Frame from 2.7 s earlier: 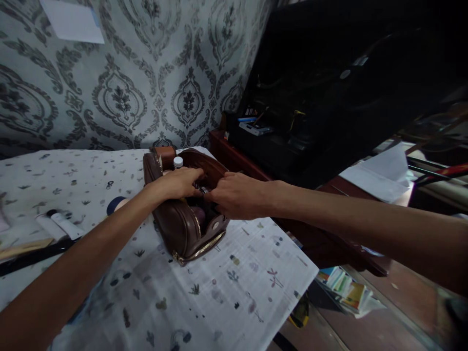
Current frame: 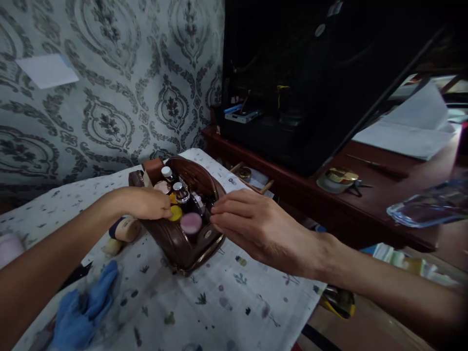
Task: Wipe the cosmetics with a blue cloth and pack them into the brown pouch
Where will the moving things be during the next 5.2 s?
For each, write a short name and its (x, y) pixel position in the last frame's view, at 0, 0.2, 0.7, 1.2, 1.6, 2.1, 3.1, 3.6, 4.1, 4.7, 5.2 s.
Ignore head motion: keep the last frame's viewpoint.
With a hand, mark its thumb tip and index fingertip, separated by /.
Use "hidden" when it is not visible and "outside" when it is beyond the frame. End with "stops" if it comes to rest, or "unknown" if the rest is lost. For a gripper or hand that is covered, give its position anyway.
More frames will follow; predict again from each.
beige jar with navy lid: (125, 229) (125, 229) (125, 229) (125, 229) (125, 229) (125, 229) (125, 229) (125, 229) (125, 229) (127, 227) (137, 233)
left hand: (170, 213)/(157, 224) (169, 214)/(164, 222) (192, 211)/(171, 229) (122, 268)/(139, 245) (120, 276)/(115, 262) (115, 276)/(118, 266) (101, 287)/(111, 279) (104, 290)/(116, 281) (107, 283)/(115, 268) (126, 221)/(125, 222) (128, 245)/(123, 219)
right hand: (217, 226)/(213, 232) (237, 241)/(227, 249) (220, 277)/(209, 277) (222, 261)/(211, 258) (207, 310)/(211, 321) (193, 315)/(199, 330) (71, 350)/(97, 336) (83, 333)/(101, 327) (99, 307)/(111, 313) (121, 278)/(123, 272) (134, 278)/(132, 246)

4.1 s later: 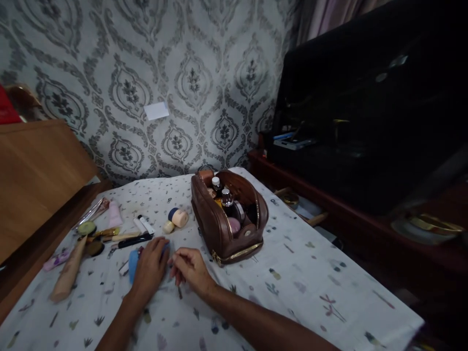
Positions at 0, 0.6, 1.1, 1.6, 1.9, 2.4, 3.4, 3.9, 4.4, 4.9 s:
blue cloth: (134, 263) (134, 263) (134, 263) (134, 263) (134, 263) (158, 259) (161, 251) (162, 248) (162, 248) (168, 249)
beige jar with navy lid: (178, 217) (181, 215) (189, 221) (189, 221) (180, 241) (180, 245) (175, 252) (173, 245) (177, 243) (182, 239)
left hand: (166, 248)/(170, 241) (182, 210)/(180, 211) (183, 226)/(182, 207) (191, 226)/(193, 214) (176, 241)/(176, 228) (154, 271)/(156, 265) (157, 240)/(163, 233) (172, 247)/(161, 228) (168, 245)/(167, 230) (178, 254)/(166, 230)
right hand: (170, 252)/(170, 264) (179, 244)/(178, 243) (184, 251)/(186, 228) (183, 250)/(191, 224) (177, 254)/(184, 229) (175, 257)/(178, 237) (168, 267)/(175, 243) (172, 266)/(177, 231) (168, 258)/(179, 232) (173, 248)/(182, 232)

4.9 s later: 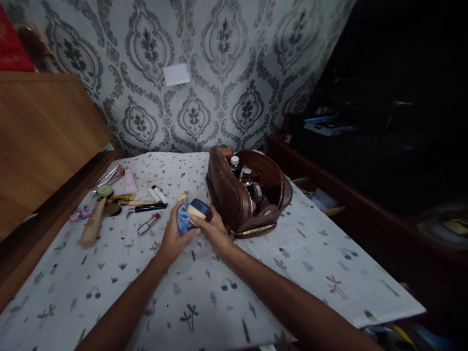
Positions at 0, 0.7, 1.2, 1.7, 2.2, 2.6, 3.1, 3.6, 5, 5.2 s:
blue cloth: (184, 219) (182, 221) (178, 224) (208, 213) (243, 200) (243, 201) (243, 202) (245, 201) (212, 213) (193, 224)
beige jar with navy lid: (199, 212) (194, 214) (191, 209) (222, 191) (245, 156) (236, 160) hidden hidden (231, 161) (231, 161)
left hand: (196, 224)/(183, 201) (191, 225)/(187, 207) (187, 216)/(179, 206) unknown
right hand: (192, 218)/(199, 206) (196, 210)/(193, 206) (188, 221)/(195, 201) (213, 210)/(224, 175) (244, 161)/(243, 147) (240, 168)/(229, 156) unknown

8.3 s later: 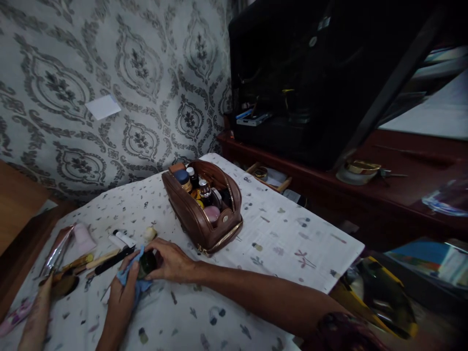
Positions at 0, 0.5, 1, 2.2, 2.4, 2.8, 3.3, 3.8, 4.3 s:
blue cloth: (135, 276) hidden hidden (143, 267) (147, 265) (138, 267) (139, 287) (136, 294) (143, 302)
green jar with dark green lid: (148, 262) (147, 265) (149, 266) (156, 258) (159, 257) (153, 257) (151, 261) (152, 261) (158, 263)
right hand: (141, 284)/(142, 255) (143, 277)/(138, 259) (144, 280)/(139, 257) (150, 272)/(148, 254) (152, 271)/(151, 257) (148, 272)/(147, 252) (148, 278)/(140, 250) (147, 281)/(143, 253) (156, 282)/(148, 254)

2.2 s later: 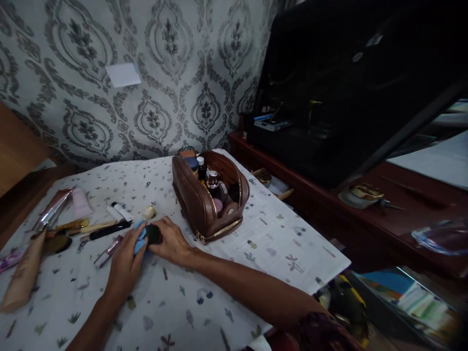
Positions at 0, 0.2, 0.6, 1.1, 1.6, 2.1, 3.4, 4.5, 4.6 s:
blue cloth: (140, 240) (145, 239) (136, 239) (136, 256) (133, 262) (139, 270) (194, 219) (193, 221) (193, 223)
green jar with dark green lid: (153, 235) (156, 234) (151, 233) (148, 236) (151, 237) (157, 239) (221, 238) (234, 217) (240, 206)
left hand: (145, 240)/(146, 223) (149, 244)/(153, 227) (147, 239)/(141, 222) (148, 237)/(145, 253) (148, 243)/(143, 264) (152, 251)/(151, 269) (186, 219)/(212, 198) (182, 226)/(208, 198) (180, 227)/(208, 199)
right hand: (146, 246)/(146, 229) (147, 245)/(149, 233) (144, 246)/(146, 227) (144, 251)/(141, 224) (144, 252)/(145, 227) (154, 255)/(150, 228) (224, 248)/(218, 217) (235, 227)/(232, 198) (239, 214)/(238, 186)

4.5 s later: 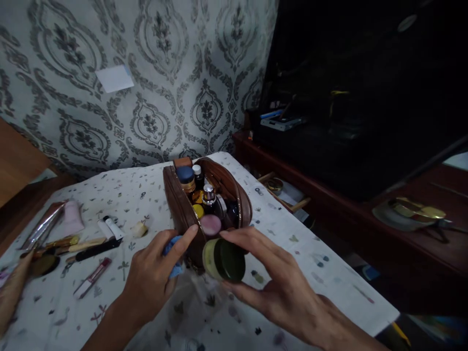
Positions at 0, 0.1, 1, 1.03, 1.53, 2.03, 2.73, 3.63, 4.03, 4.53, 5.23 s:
blue cloth: (174, 256) (174, 260) (175, 256) (175, 257) (175, 263) (105, 248) hidden (108, 300) (94, 302) (62, 309) (80, 303)
green jar with dark green lid: (223, 260) (230, 247) (207, 217) (206, 217) (207, 221) hidden hidden (211, 226) stops
pale pink tube: (72, 216) (72, 216) (72, 216) (72, 216) (72, 216) (72, 216) (69, 213) (135, 268) (117, 325) (105, 321) (114, 305)
left hand: (163, 261)/(194, 228) (162, 261)/(193, 228) (166, 261)/(192, 228) (167, 260)/(192, 228) (169, 265)/(189, 232) (102, 253)/(109, 233) (80, 225)/(71, 222) (116, 292)/(121, 293) (91, 283)/(113, 279) (55, 288)/(82, 282) (78, 291)/(93, 283)
right hand: (225, 276)/(219, 236) (229, 258)/(227, 220) (212, 228)/(208, 215) (213, 228)/(209, 217) (218, 212)/(204, 215) (208, 199)/(210, 200) (116, 296)/(116, 302) (113, 280)/(129, 269) outside/(117, 334) outside/(119, 310) (135, 293)/(135, 277)

